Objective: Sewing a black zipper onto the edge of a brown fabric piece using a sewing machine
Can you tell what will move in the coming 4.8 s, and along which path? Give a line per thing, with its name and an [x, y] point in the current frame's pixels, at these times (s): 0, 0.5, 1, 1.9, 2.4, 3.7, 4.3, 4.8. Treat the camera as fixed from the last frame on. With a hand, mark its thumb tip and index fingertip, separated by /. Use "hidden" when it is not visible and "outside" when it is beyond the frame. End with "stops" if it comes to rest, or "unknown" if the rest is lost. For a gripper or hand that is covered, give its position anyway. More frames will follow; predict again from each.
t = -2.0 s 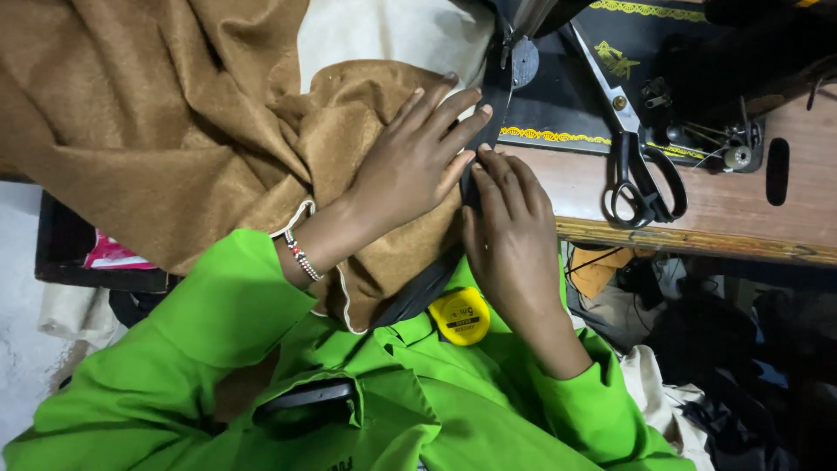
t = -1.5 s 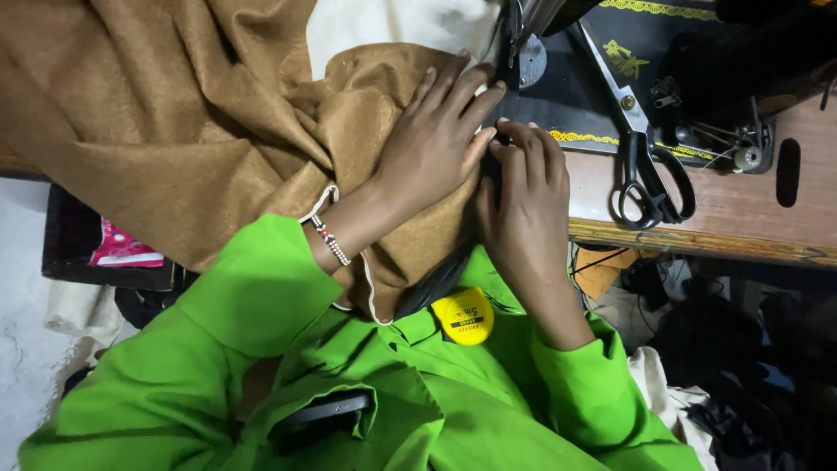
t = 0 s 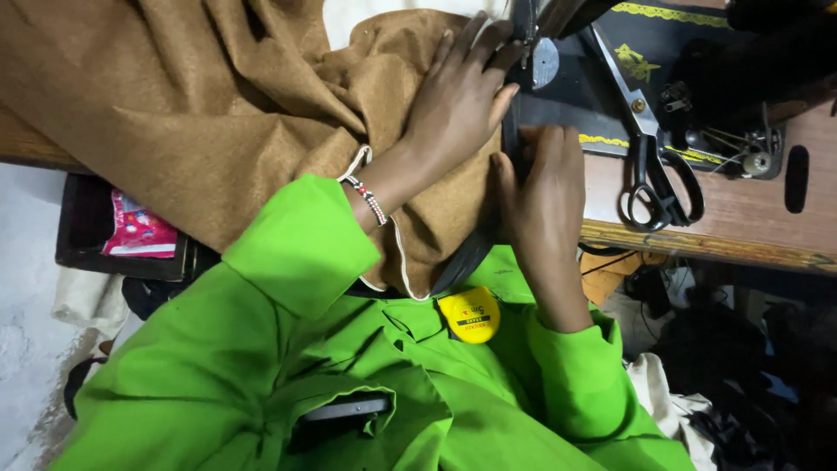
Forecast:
brown fabric piece with cream backing: [275, 111] [288, 97] [306, 101] [297, 94] [294, 94] [295, 96] [303, 92] [310, 82]
black zipper: [511, 141] [562, 141] [569, 158] [519, 177] [514, 200] [514, 213] [516, 199] [498, 163]
left hand: [516, 87]/[519, 48] [520, 144]/[540, 139] [530, 148]/[518, 151] [496, 153]/[504, 144] [514, 143]/[513, 148] [492, 178]/[500, 174] [493, 161]/[491, 162] [488, 138]/[492, 137]
right hand: [504, 153]/[525, 137] [562, 159]/[567, 147] [563, 188]/[569, 174] [515, 187]/[511, 146] [510, 238]/[512, 209] [513, 249]/[517, 192] [544, 200]/[524, 177] [517, 117]/[530, 119]

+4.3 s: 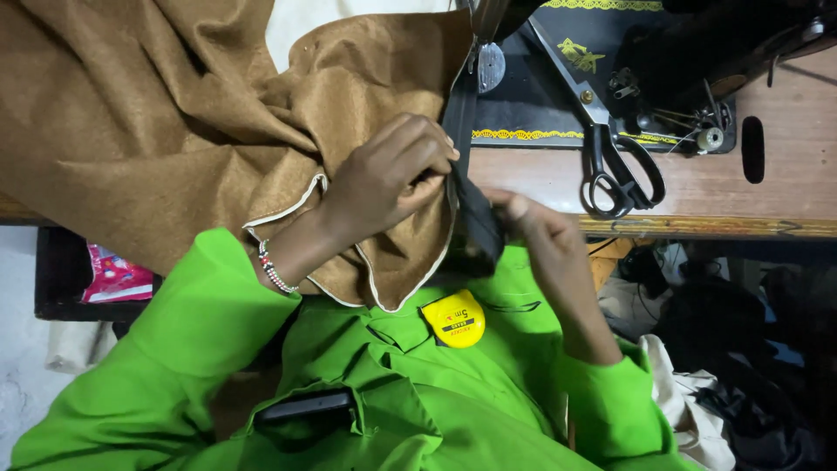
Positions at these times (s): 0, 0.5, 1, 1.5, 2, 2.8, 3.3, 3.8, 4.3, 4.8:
black zipper: [471, 203] [447, 170] [438, 168] [450, 169] [455, 165] [455, 165] [470, 171] [471, 166] [469, 163] [467, 156]
left hand: [445, 168]/[443, 169] [433, 147]/[435, 147] [421, 135]/[422, 136] [438, 143]/[438, 140] [441, 141]/[437, 128] [442, 142]/[441, 138] [463, 145]/[476, 127] [441, 148]/[470, 102] [443, 134]/[469, 90] [441, 122]/[466, 77]
right hand: [496, 200]/[476, 180] [461, 123]/[471, 124] [458, 122]/[473, 111] [467, 119]/[473, 124] [475, 122]/[478, 126] [470, 120]/[470, 111] [473, 141]/[471, 138] [481, 135]/[466, 136] [480, 124]/[470, 125] [484, 113]/[474, 110]

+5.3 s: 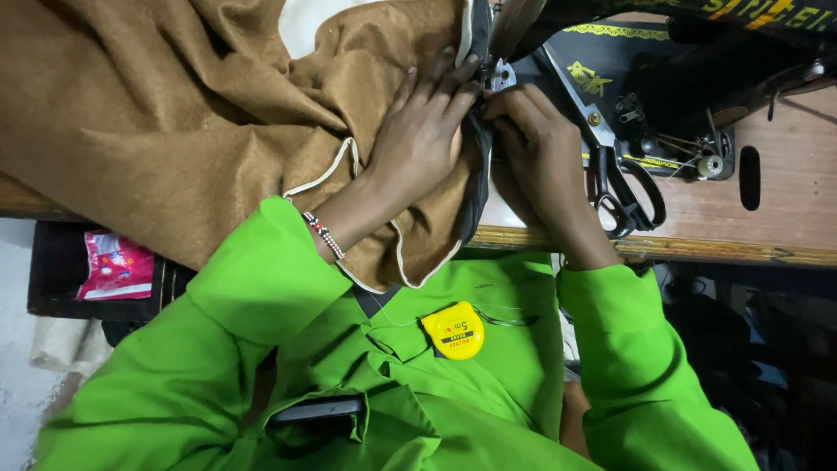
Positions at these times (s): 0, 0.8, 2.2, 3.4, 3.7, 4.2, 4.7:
black zipper: [479, 167] [480, 161] [471, 189] [496, 151] [487, 158] [480, 149] [480, 136]
left hand: [454, 124]/[474, 90] [455, 110]/[474, 66] [470, 131]/[487, 122] [469, 179]/[478, 145] [466, 175]/[476, 125] [462, 154]/[482, 119] [462, 136]/[480, 102]
right hand: [498, 123]/[489, 122] [493, 103]/[485, 99] [415, 270]/[427, 242] [491, 162]/[485, 131] [482, 174]/[480, 138] [476, 165]/[482, 134] [483, 145]/[482, 112]

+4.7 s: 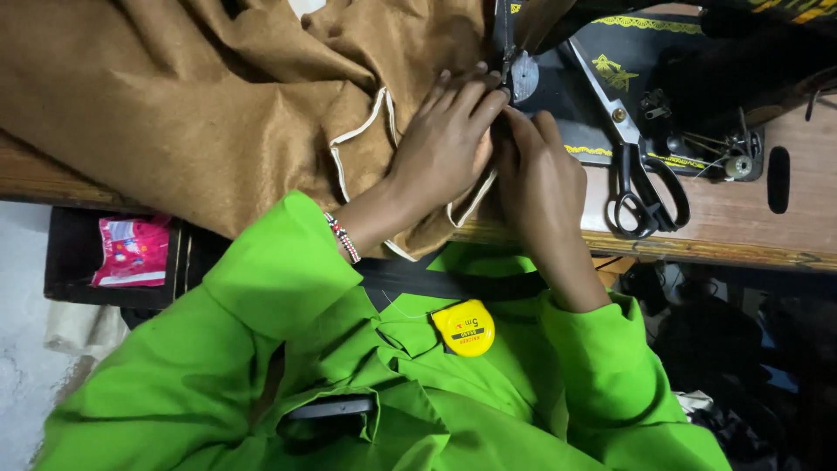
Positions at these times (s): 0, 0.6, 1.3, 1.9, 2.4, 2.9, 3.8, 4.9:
brown fabric piece with cream backing: [282, 94] [286, 86] [288, 77] [294, 71] [289, 81] [287, 85] [283, 72] [270, 22]
black zipper: [502, 131] [504, 116] [515, 124] [528, 162] [524, 167] [518, 177] [515, 172] [431, 127]
left hand: [483, 130]/[504, 95] [486, 110]/[500, 66] [490, 101]/[502, 59] [493, 94]/[507, 55] [484, 97]/[501, 68] [483, 105]/[494, 96] [478, 109]/[494, 98] [447, 50]/[478, 19]
right hand: [505, 141]/[505, 106] [508, 126]/[503, 93] [511, 126]/[508, 98] [818, 103]/[792, 120] unknown

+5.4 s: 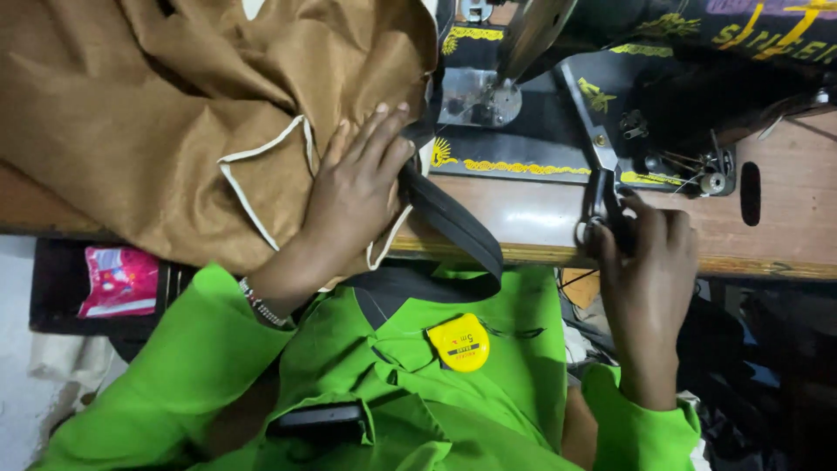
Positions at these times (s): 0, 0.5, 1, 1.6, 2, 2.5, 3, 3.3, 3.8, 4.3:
brown fabric piece with cream backing: [229, 118] [214, 116] [211, 116] [206, 147] [191, 189] [192, 190] [196, 189] [203, 182] stops
black zipper: [429, 196] [414, 184] [405, 190] [374, 206] [334, 269] [319, 264] [327, 264] [334, 264] [339, 271] [328, 277]
black-handled tailor's scissors: [605, 164] [521, 259] [452, 246] [450, 288] [451, 345] [439, 337] [431, 326] [424, 290] [437, 293] [547, 259]
left hand: [389, 173]/[406, 150] [376, 149]/[393, 115] [370, 150]/[392, 136] [342, 209]/[376, 185] [293, 289]/[307, 291] [281, 286]/[288, 281] [287, 291]/[293, 284] [295, 291]/[302, 280] [299, 292]/[310, 282] [315, 307]/[311, 303]
right hand: [600, 233]/[629, 204] [561, 337]/[513, 337] [500, 293]/[459, 312] [496, 363]/[451, 362] [529, 409]/[488, 409] [514, 386]/[479, 392] [509, 363]/[466, 379] [485, 335]/[469, 344] [477, 338]/[487, 344] [544, 320]/[546, 305]

